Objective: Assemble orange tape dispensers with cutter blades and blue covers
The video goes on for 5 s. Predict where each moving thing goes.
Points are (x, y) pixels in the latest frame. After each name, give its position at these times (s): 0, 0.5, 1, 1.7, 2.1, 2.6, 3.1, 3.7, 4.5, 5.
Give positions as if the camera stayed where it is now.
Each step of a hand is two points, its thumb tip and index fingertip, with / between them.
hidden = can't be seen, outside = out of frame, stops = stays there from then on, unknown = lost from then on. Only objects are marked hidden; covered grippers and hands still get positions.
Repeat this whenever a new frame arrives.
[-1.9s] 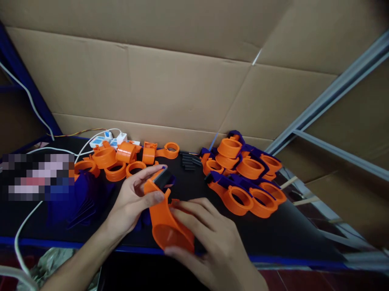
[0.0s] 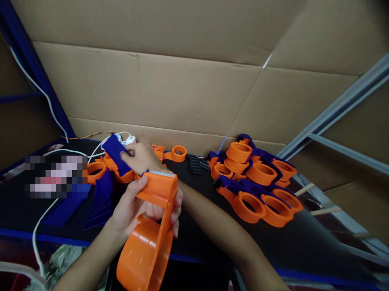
orange tape dispenser body: (151, 228) (173, 190) (175, 191) (176, 193) (173, 202) (174, 211) (176, 215) (181, 221) (184, 211) (231, 206)
blue plastic cover: (117, 154) (178, 162) (175, 171) (178, 175) (197, 203) (198, 212) (197, 215) (203, 220) (204, 212) (221, 182)
small blue end cap: (143, 175) (149, 171) (150, 172) (155, 180) (168, 223) (169, 237) (171, 241) (175, 249) (179, 234) hidden
left hand: (145, 173)/(174, 179) (150, 161)/(158, 158) (154, 167)/(156, 163) (166, 177)/(156, 165) (186, 224)/(168, 177) (182, 236)/(174, 184) (184, 239)/(179, 187) (186, 243)/(181, 193) (194, 241)/(179, 188) (184, 186)/(183, 174)
right hand: (128, 141)/(123, 153) (196, 171)/(182, 156) (192, 185)/(178, 168) (196, 191)/(180, 173) (194, 194)/(191, 184) (196, 194)/(192, 188) (200, 193)/(198, 191) (204, 196)/(201, 195) (204, 193)/(199, 191) (242, 197)/(237, 184)

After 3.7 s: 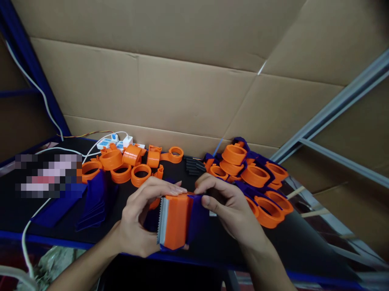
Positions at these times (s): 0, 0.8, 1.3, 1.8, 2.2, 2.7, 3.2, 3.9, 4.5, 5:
orange tape dispenser body: (177, 220) (180, 210) (226, 206) (265, 199) (267, 196) stops
blue plastic cover: (198, 218) (199, 211) (217, 182) (257, 181) stops
small blue end cap: (170, 248) (175, 233) hidden hidden hidden hidden hidden hidden hidden hidden
orange tape dispenser body: (173, 154) (173, 154) (173, 154) (173, 154) (173, 154) (173, 154) (175, 150) (163, 191) (169, 211) (175, 228)
serrated metal blade: hidden hidden (201, 211) (201, 211) (201, 211) (201, 211) (201, 211) (200, 211) (202, 202) (194, 190)
left hand: (181, 243)/(177, 192) (189, 241)/(175, 188) (180, 187)/(179, 174) (180, 188)/(186, 185) (180, 188)/(188, 189) (182, 189)/(189, 191) (170, 178)/(172, 169) (157, 167)/(156, 163) (174, 179)/(175, 177) (192, 198)/(189, 191)
right hand: (199, 196)/(197, 195) (200, 193)/(195, 191) (236, 198)/(232, 185) (268, 186)/(271, 185) (261, 178)/(258, 173) (181, 168)/(177, 155) (182, 154)/(183, 154) (200, 213)/(192, 202) (209, 204)/(206, 205) (199, 193)/(197, 194)

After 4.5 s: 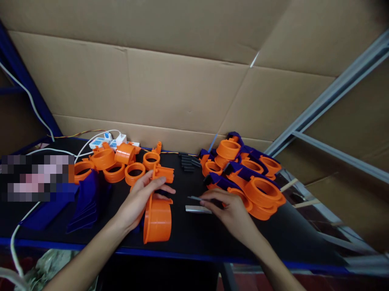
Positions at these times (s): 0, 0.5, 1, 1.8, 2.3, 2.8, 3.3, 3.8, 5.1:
orange tape dispenser body: (158, 209) (163, 225) (162, 236) (147, 210) (143, 210) (137, 209) (143, 209) (156, 205) (146, 211)
serrated metal blade: (196, 198) (187, 186) (176, 186) (155, 167) (153, 165) (149, 163) (152, 165) (157, 166) (147, 164)
black roller: hidden hidden hidden hidden (187, 169) (187, 169) (186, 171) (170, 171) (151, 169)
left hand: (167, 176)/(168, 174) (185, 195)/(182, 188) (172, 182)/(176, 184) (150, 166)/(155, 168) (150, 166)/(156, 168) (147, 162)/(153, 164) (149, 164)/(153, 166) (154, 166)/(157, 167) (150, 166)/(161, 173)
right hand: (203, 199)/(200, 201) (193, 189)/(191, 190) (188, 184)/(181, 173) (171, 197)/(168, 193) (180, 180)/(175, 174) (188, 176)/(183, 169) (188, 175)/(183, 173) (175, 176)/(168, 166) (174, 201)/(167, 198)

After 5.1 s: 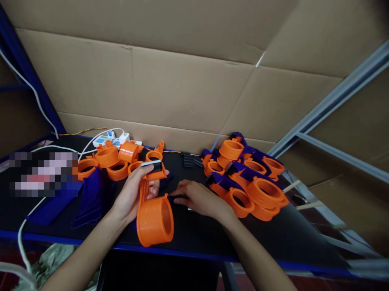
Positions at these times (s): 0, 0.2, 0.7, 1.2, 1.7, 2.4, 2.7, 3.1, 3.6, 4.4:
orange tape dispenser body: (154, 209) (154, 210) (163, 215) (164, 218) (162, 221) (156, 222) (158, 222) (164, 220) (163, 220) (161, 222)
serrated metal blade: (151, 162) (153, 163) (159, 168) (162, 170) (165, 171) (166, 171) (166, 170) (164, 171) (164, 172) (164, 174)
black roller: (155, 168) (156, 169) (163, 173) (166, 175) (168, 177) (166, 177) (165, 176) (164, 177) (165, 177) (164, 180)
small blue end cap: (172, 199) (175, 196) (182, 173) (173, 179) (176, 180) (175, 178) (174, 177) (176, 180) (176, 182) (174, 185)
left hand: (154, 165)/(164, 171) (155, 165)/(165, 171) (164, 170)/(164, 174) (166, 172)/(164, 174) (168, 174)/(167, 178) (166, 172)/(169, 180) (165, 171)/(170, 179) (169, 179)/(165, 179) (169, 180)/(165, 180) (171, 185)/(167, 182)
right hand: (176, 200)/(169, 197) (176, 204)/(169, 196) (184, 180)/(181, 166) (177, 186)/(173, 174) (175, 190)/(177, 173) (174, 190)/(181, 185) (174, 186)/(180, 184) (177, 188)/(175, 171) (176, 190)/(175, 174) (175, 193)/(174, 179)

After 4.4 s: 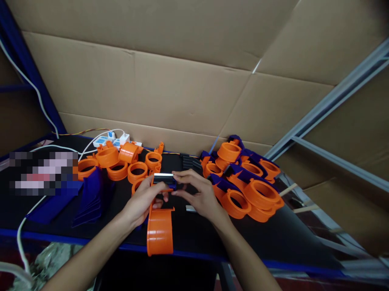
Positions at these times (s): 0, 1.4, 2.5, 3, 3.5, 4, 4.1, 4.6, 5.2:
orange tape dispenser body: (160, 221) (169, 213) (110, 234) (129, 228) (155, 207) (164, 181) (168, 181) (169, 179) (167, 186)
serrated metal blade: (163, 175) hidden (128, 183) (143, 177) (143, 157) hidden hidden hidden hidden
black roller: (163, 180) (164, 171) hidden hidden hidden hidden hidden hidden hidden
small blue end cap: (173, 185) (173, 177) hidden (116, 191) (131, 170) (145, 161) (152, 161) (156, 160) (157, 167)
blue plastic cover: hidden hidden hidden hidden (142, 142) (167, 162) (170, 161) (175, 163) (173, 170)
left hand: (170, 185)/(166, 182) (163, 179)/(169, 166) (84, 179)/(141, 191) (105, 173)/(152, 186) (131, 158)/(153, 156) (151, 159)/(148, 157) (157, 160)/(150, 155) (163, 159)/(154, 154) (162, 166)/(153, 161)
right hand: (174, 193)/(173, 179) (191, 185)/(192, 158) (128, 184)/(134, 191) unknown

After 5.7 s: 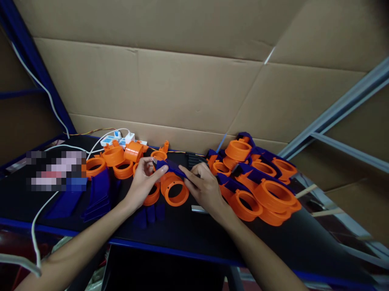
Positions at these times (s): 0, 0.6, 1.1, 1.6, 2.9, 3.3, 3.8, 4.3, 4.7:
orange tape dispenser body: (171, 184) (172, 182) (171, 182) (172, 187) (182, 196) (245, 196) stops
small blue end cap: (160, 166) (162, 172) (164, 195) (166, 201) (161, 178) hidden hidden hidden hidden
blue plastic cover: (176, 168) (176, 168) (187, 186) (188, 190) (183, 179) (237, 175) stops
left hand: (166, 166)/(157, 160) (171, 174)/(157, 161) (180, 197)/(164, 169) (181, 208)/(169, 172) (172, 178)/(163, 165) (177, 178)/(181, 172) (181, 185)/(186, 186) (182, 186)/(187, 189) (181, 185)/(187, 189)
right hand: (187, 176)/(178, 164) (186, 178)/(178, 165) (183, 179)/(180, 175) (185, 180)/(184, 176) (195, 197)/(189, 179) (256, 184)/(253, 177) (252, 182)/(254, 176) (254, 183)/(253, 176) (256, 181)/(254, 177)

